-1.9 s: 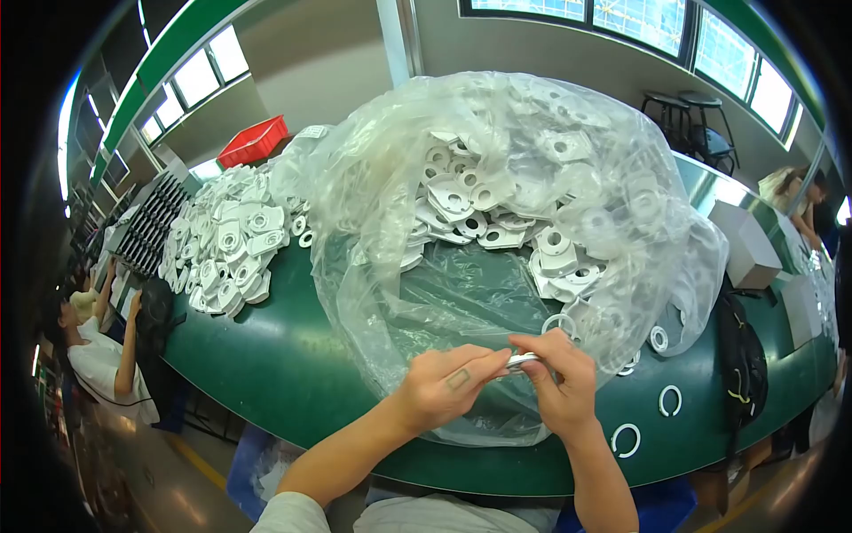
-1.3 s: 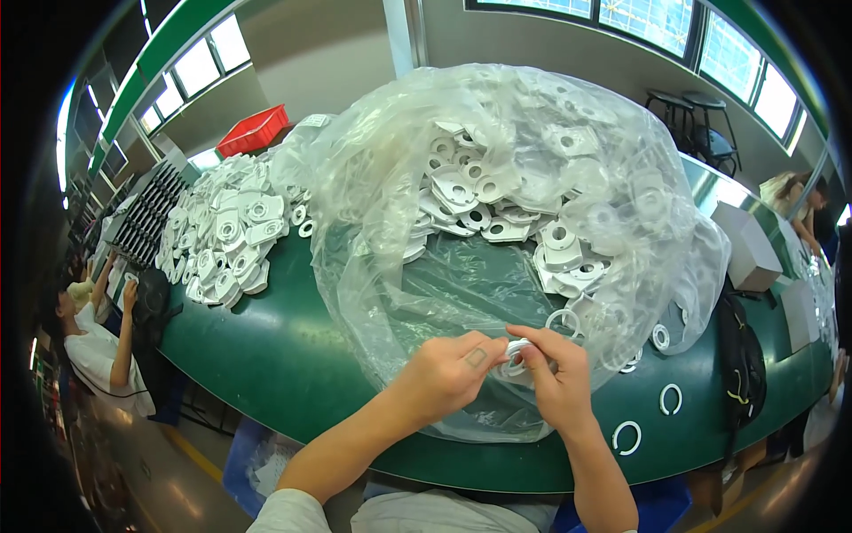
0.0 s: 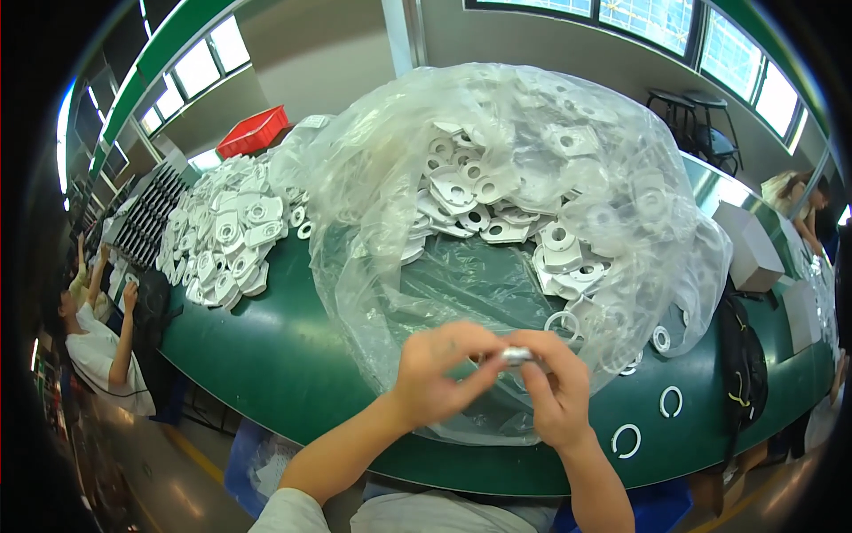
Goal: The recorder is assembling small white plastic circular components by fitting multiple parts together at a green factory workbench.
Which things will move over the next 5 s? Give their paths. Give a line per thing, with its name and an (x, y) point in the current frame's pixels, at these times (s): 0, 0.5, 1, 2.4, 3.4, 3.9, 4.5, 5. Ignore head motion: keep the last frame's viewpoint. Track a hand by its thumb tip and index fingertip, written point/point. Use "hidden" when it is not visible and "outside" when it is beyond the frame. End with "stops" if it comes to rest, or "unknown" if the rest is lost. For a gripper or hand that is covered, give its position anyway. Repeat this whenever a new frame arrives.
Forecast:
white plastic plate with hole: (516, 357) (510, 341) (513, 342) (463, 322) hidden hidden hidden hidden
white plastic plate with hole: (454, 192) (454, 192) (454, 192) (454, 192) (465, 207) (467, 232) (551, 318) (538, 315)
small white plastic ring: (662, 338) (662, 338) (662, 338) (662, 338) (662, 338) (662, 338) (662, 338) (607, 319)
left hand: (498, 364)/(504, 349) (495, 341)/(505, 314) (507, 354)/(510, 326) (451, 304)/(453, 303) (458, 227)/(453, 203) (443, 250)/(451, 232) (640, 354)/(655, 348) (636, 348)/(653, 342)
right hand: (518, 372)/(516, 353) (528, 337)/(518, 329) (516, 352)/(518, 329) (543, 331)/(523, 329) (502, 342)/(497, 345) (490, 337)/(488, 336) (520, 316)/(518, 300) (515, 318)/(514, 296)

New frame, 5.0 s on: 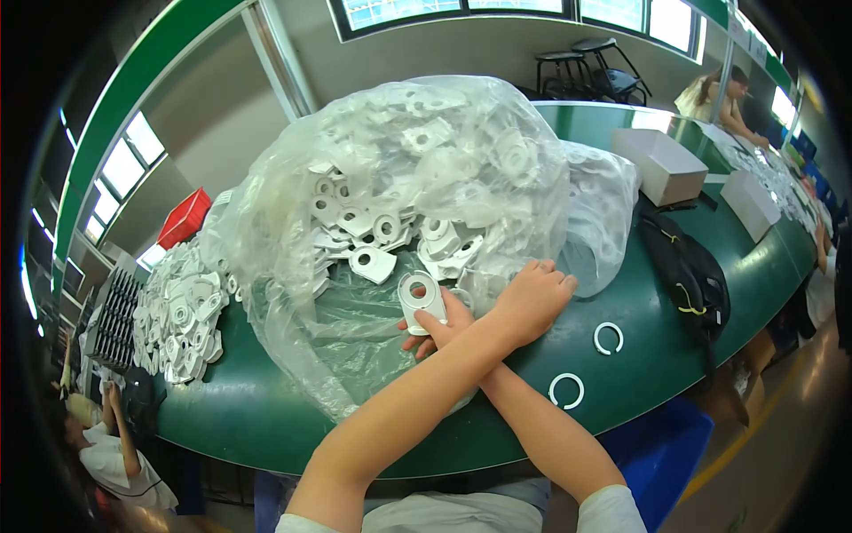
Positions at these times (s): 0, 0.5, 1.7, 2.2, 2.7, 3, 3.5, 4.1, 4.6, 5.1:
white plastic plate with hole: (422, 301) (420, 302) (415, 306) (401, 317) (391, 327) (395, 326) (393, 328) (393, 334) (387, 340) (386, 357)
white C-shaped split ring: (566, 390) (566, 390) (512, 312) (409, 299) (414, 306) (417, 306) (416, 308) (419, 313) (418, 319) (419, 333)
small white plastic ring: (500, 284) (413, 285) (423, 302) (420, 301) (414, 310) (418, 309) (417, 312) (418, 317) (415, 331) (411, 345)
left hand: (552, 300)/(569, 288) (403, 313)/(419, 293) (499, 325)/(512, 310) (390, 302)/(392, 294) (398, 313)/(400, 303) (401, 314)/(398, 302) (401, 313)/(406, 302) (404, 317)/(408, 310) (403, 321)/(408, 304) (407, 333)/(405, 322)
right hand: (417, 311)/(414, 293) (428, 313)/(417, 290) (432, 313)/(425, 306) (441, 296)/(419, 308) (427, 312)/(413, 312) (426, 323)/(417, 313) (426, 326)/(416, 314) (427, 315)/(413, 316) (422, 318)/(412, 327) (420, 328)/(411, 345)

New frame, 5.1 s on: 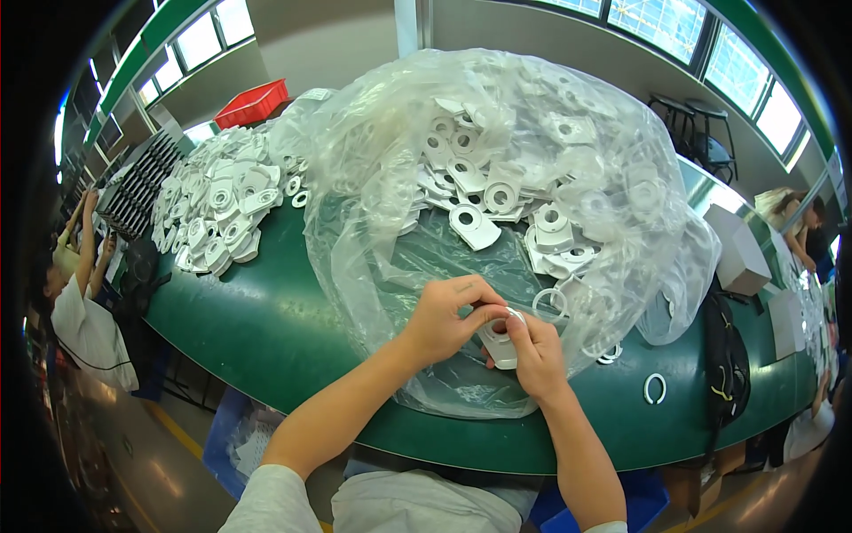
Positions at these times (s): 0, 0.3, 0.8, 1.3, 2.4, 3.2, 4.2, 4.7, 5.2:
white plastic plate with hole: (501, 338) (517, 316) (522, 329) (525, 345) (516, 317) (218, 198) hidden hidden hidden
white plastic plate with hole: (474, 227) (474, 227) (474, 227) (474, 227) (474, 227) (474, 227) (560, 341) (589, 408) (543, 382)
small white plastic ring: (499, 328) hidden hidden hidden (516, 305) hidden hidden hidden hidden
small clear bag of rings: (686, 272) (686, 272) (686, 272) (686, 272) (686, 272) (686, 272) (686, 272) (675, 272) (669, 251)
left hand: (498, 313)/(502, 302) (499, 311)/(505, 299) (504, 325)/(517, 313) (505, 337)/(520, 329) (508, 328)/(517, 292) (209, 180)/(201, 178) (557, 335)/(588, 332) (647, 279)/(658, 263) (674, 251)/(665, 247)
right hand: (514, 314)/(491, 326) (515, 319)/(511, 310) (525, 335)/(522, 307) (521, 342)/(525, 317) (517, 326)/(512, 296) outside (635, 404)/(605, 364) (614, 410)/(619, 397) (600, 413)/(614, 397)

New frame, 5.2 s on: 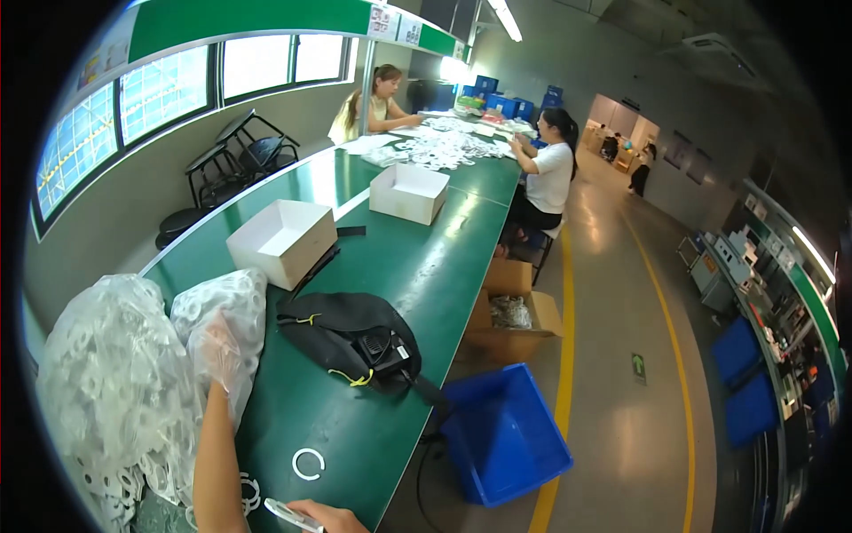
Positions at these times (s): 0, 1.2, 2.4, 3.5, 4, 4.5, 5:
white plastic plate with hole: (293, 516) (301, 513) (278, 500) outside (215, 529) outside outside
white C-shaped split ring: (307, 464) (307, 464) (307, 464) (318, 465) hidden outside outside
small white plastic ring: hidden hidden (210, 510) outside outside outside outside
small clear bag of rings: (224, 333) (232, 357) (230, 381) stops
left hand: (227, 326)/(225, 328) (246, 382)/(253, 347) (215, 522)/(203, 509) (310, 459)/(315, 448) outside outside outside
right hand: (302, 527)/(291, 511) (310, 519)/(299, 497) (267, 524)/(252, 506) outside outside outside outside

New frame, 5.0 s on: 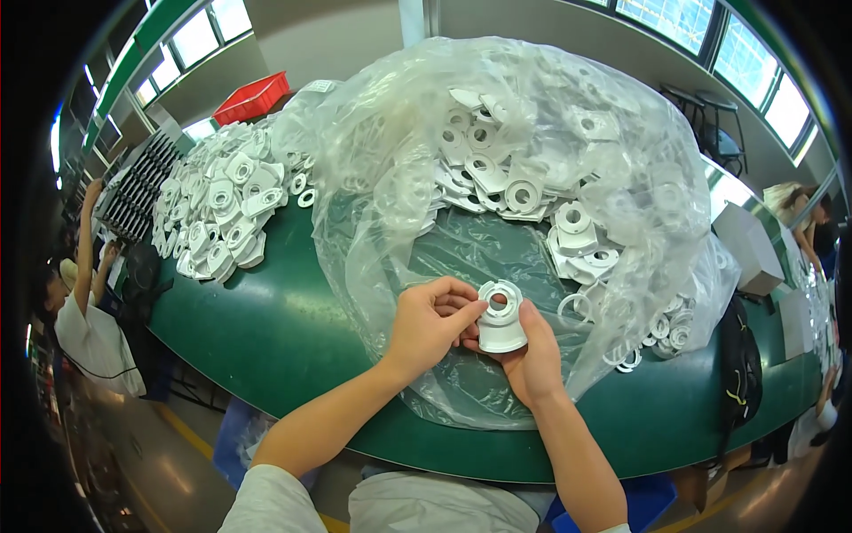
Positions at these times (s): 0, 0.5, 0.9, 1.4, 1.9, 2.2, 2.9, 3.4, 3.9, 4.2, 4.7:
white plastic plate with hole: (501, 318) (498, 318) (500, 320) (496, 322) (498, 324) (493, 324) (494, 337) (488, 346) (487, 351) (484, 351) (484, 359)
white C-shaped split ring: (499, 298) (498, 299) (496, 302) (494, 305) (496, 306) (492, 307) (501, 321) (493, 324) (489, 328) (488, 330) (486, 340)
small white plastic ring: (499, 301) (497, 302) (496, 305) (493, 307) (496, 309) (490, 309) (488, 324) (486, 335) (484, 340) (481, 339) (480, 348)
left hand: (482, 304)/(478, 299) (481, 305)/(476, 305) (475, 302)/(469, 300) (474, 297)/(476, 286) (477, 299)/(481, 286) (474, 298)/(479, 292) (485, 315)/(494, 300) (482, 322)/(492, 310) (479, 329)/(490, 316) (476, 332)/(489, 319) (478, 333)/(483, 322)
right hand: (529, 301)/(495, 295) (517, 306)/(493, 295) (498, 321)/(489, 297) (496, 323)/(486, 298) (497, 327)/(489, 299) (493, 330)/(484, 301) (499, 320)/(481, 323) (500, 322)/(476, 328) (498, 326)/(473, 334) (494, 328)/(474, 342) (493, 332)/(472, 347)

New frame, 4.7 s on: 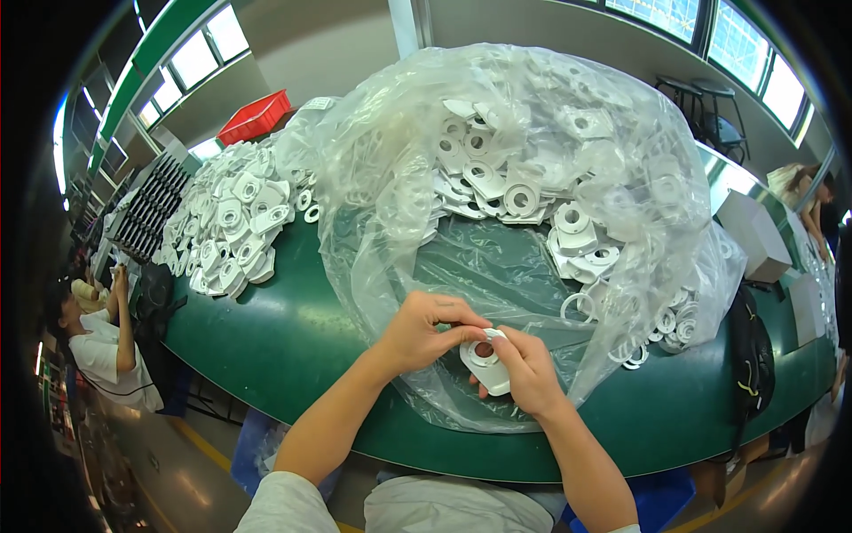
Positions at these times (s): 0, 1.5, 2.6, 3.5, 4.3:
white plastic plate with hole: (487, 361) (268, 251) hidden hidden hidden
white plastic plate with hole: (520, 199) (520, 199) hidden (483, 325) (512, 305)
white C-shaped split ring: (487, 342) (256, 241) hidden hidden hidden
small white plastic ring: hidden hidden hidden (532, 291) (476, 301)
left hand: (480, 336)/(485, 325) (260, 236)/(258, 226) (554, 335)/(586, 315) (518, 297)/(524, 283) (468, 293)/(471, 280)
right hand: (495, 334)/(475, 350) (477, 340)/(467, 335) (519, 299)/(518, 281) (482, 335)/(483, 316) (510, 325)/(518, 301)

